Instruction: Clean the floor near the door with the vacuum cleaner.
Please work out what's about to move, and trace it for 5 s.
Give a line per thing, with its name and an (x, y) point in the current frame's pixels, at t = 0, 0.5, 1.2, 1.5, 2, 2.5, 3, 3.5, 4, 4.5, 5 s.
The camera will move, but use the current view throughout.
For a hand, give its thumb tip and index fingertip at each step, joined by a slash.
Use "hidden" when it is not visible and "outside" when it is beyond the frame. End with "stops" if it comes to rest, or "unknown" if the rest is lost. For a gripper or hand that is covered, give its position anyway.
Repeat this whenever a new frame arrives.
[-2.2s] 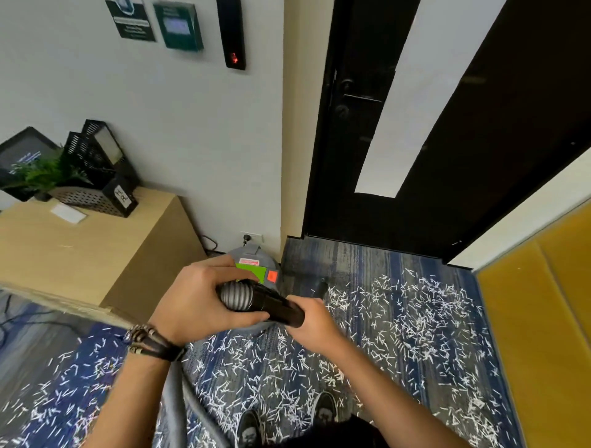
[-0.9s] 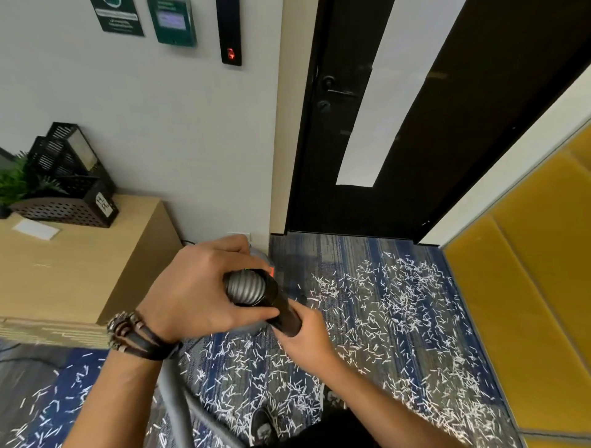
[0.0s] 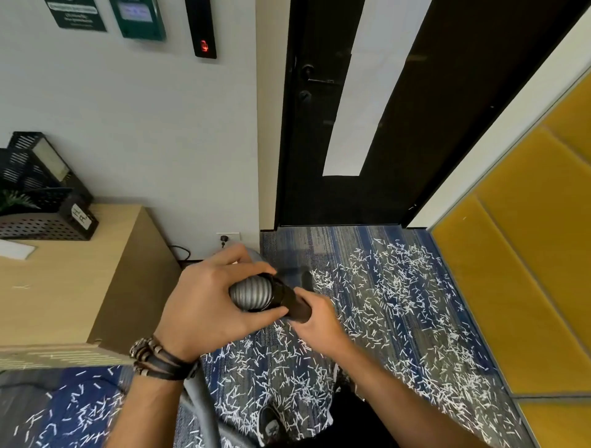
black vacuum wand with gray hose: (286, 299) (303, 290) (325, 271) (324, 262) (329, 262) (345, 261) (364, 252) (374, 238) (384, 230) (389, 224) (407, 213)
left hand: (283, 311)/(278, 273) (308, 302)/(307, 266) (335, 276)/(331, 237) (336, 261)/(327, 237) (340, 259)/(332, 233) (357, 257)/(348, 233) (381, 245)/(372, 223) (391, 229)/(380, 210) (398, 224)/(390, 201) (407, 214)/(397, 193) (430, 200)/(421, 180)
right hand: (284, 315)/(285, 306) (291, 310)/(293, 302) (309, 292)/(312, 288) (319, 288)/(319, 279) (320, 287)/(322, 279) (339, 283)/(340, 279) (355, 276)/(355, 271) (367, 260)/(367, 256) (373, 253)/(373, 248) (381, 247)/(379, 241) (394, 236)/(392, 230)

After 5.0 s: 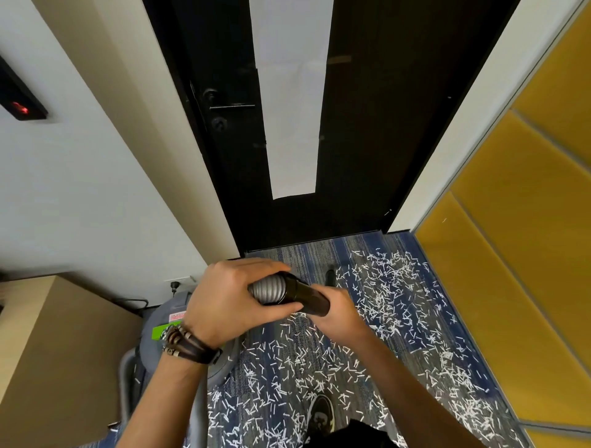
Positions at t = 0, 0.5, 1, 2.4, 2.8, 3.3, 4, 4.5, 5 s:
black vacuum wand with gray hose: (303, 295) (332, 277) (326, 246) (392, 258) (411, 260) (419, 264) (435, 273) (437, 274) (432, 268)
left hand: (299, 306)/(292, 269) (336, 280)/(328, 250) (324, 242)/(319, 219) (411, 260)/(401, 235) (436, 264)/(425, 237) (445, 267)/(429, 242) (461, 277)/(438, 258) (464, 278)/(446, 257) (452, 274)/(442, 250)
right hand: (309, 309)/(305, 303) (331, 297)/(329, 290) (329, 267)/(326, 260) (385, 278)/(383, 271) (403, 279)/(398, 273) (411, 282)/(410, 275) (422, 291)/(425, 284) (423, 291)/(431, 286) (422, 284)/(421, 278)

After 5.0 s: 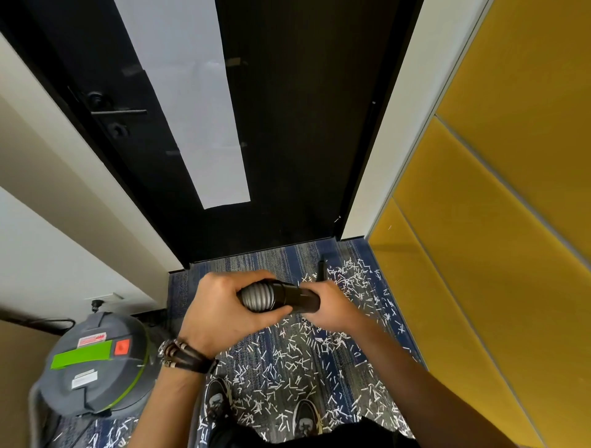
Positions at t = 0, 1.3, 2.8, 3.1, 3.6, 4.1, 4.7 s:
black vacuum wand with gray hose: (292, 297) (322, 297) (342, 304) stops
left hand: (287, 311)/(280, 281) (319, 307)/(311, 279) (343, 314)/(335, 287) (338, 316)/(333, 284) (342, 318)/(335, 282) (337, 318)/(331, 283) (344, 324)/(337, 287)
right hand: (300, 311)/(293, 306) (325, 310)/(322, 305) (347, 319)/(345, 313) (344, 322)/(341, 316) (346, 323)/(345, 318) (343, 322)/(339, 313) (342, 322)/(339, 317)

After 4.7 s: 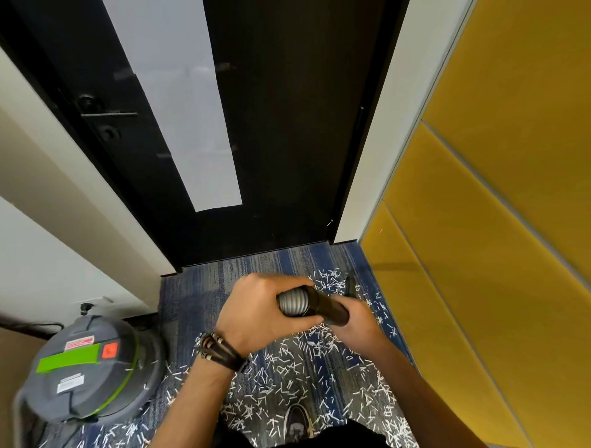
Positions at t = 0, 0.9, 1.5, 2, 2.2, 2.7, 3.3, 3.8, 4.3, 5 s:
black vacuum wand with gray hose: (323, 305) (311, 312) (312, 310) (307, 308) (312, 315) (307, 317) (302, 320) (305, 312) (286, 314) (202, 353)
left hand: (321, 318)/(316, 283) (305, 327)/(300, 291) (307, 324)/(302, 287) (306, 323)/(299, 286) (309, 332)/(302, 292) (305, 333)/(298, 294) (300, 337)/(293, 297) (304, 329)/(294, 289) (286, 330)/(279, 288) (174, 386)/(169, 341)
right hand: (327, 321)/(323, 315) (317, 326)/(314, 321) (312, 323)/(309, 318) (310, 321)/(306, 313) (315, 327)/(310, 320) (308, 330)/(306, 324) (308, 329)/(304, 328) (311, 321)/(310, 322) (295, 328)/(291, 323) (238, 359)/(225, 350)

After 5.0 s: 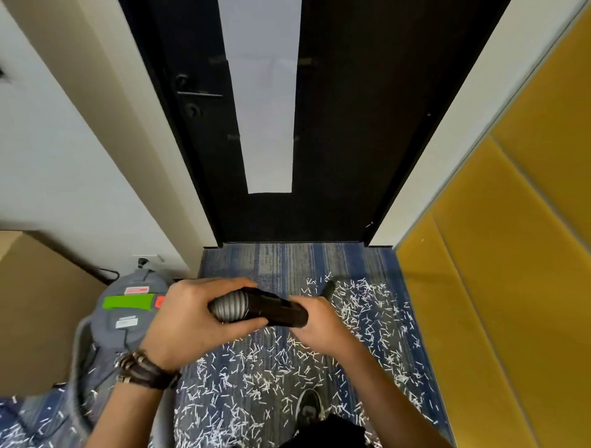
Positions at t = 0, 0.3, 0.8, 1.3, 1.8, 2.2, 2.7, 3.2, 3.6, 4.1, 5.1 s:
black vacuum wand with gray hose: (272, 309) (261, 312) (230, 326) (209, 342) (209, 359) (188, 374) (138, 401) (97, 414) (74, 429) outside outside
left hand: (266, 323)/(260, 288) (252, 329)/(247, 292) (205, 347)/(206, 304) (175, 370)/(181, 325) (173, 394)/(178, 341) (139, 414)/(149, 355) outside/(79, 392) outside/(19, 411) outside outside outside
right hand: (292, 324)/(282, 314) (280, 327)/(271, 319) (247, 339)/(239, 331) (228, 351)/(220, 349) (229, 365)/(218, 365) (214, 378)/(202, 373) (170, 403)/(168, 393) (136, 413)/(132, 407) (122, 424)/(114, 421) (107, 442)/(95, 438) (99, 447)/(95, 447)

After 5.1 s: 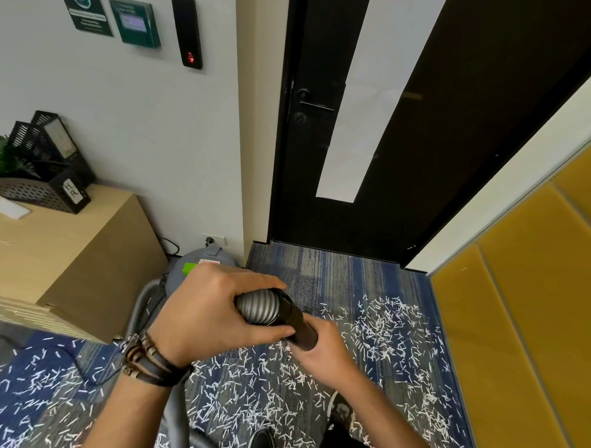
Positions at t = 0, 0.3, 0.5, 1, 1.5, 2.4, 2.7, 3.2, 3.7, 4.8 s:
black vacuum wand with gray hose: (295, 320) (303, 316) (303, 323) (307, 324) (308, 326) (302, 331) (322, 328) (345, 333) (357, 315) (376, 296)
left hand: (290, 332)/(286, 288) (299, 330)/(297, 288) (300, 335)/(297, 293) (308, 338)/(305, 297) (305, 342)/(303, 300) (303, 347)/(298, 299) (323, 345)/(315, 303) (346, 346)/(342, 307) (358, 323)/(356, 268) (387, 291)/(372, 268)
right hand: (287, 341)/(288, 338) (294, 336)/(294, 330) (294, 345)/(292, 331) (297, 342)/(296, 333) (303, 343)/(301, 335) (290, 350)/(290, 342) (311, 346)/(310, 339) (333, 348)/(332, 341) (345, 334)/(343, 325) (363, 317)/(363, 311)

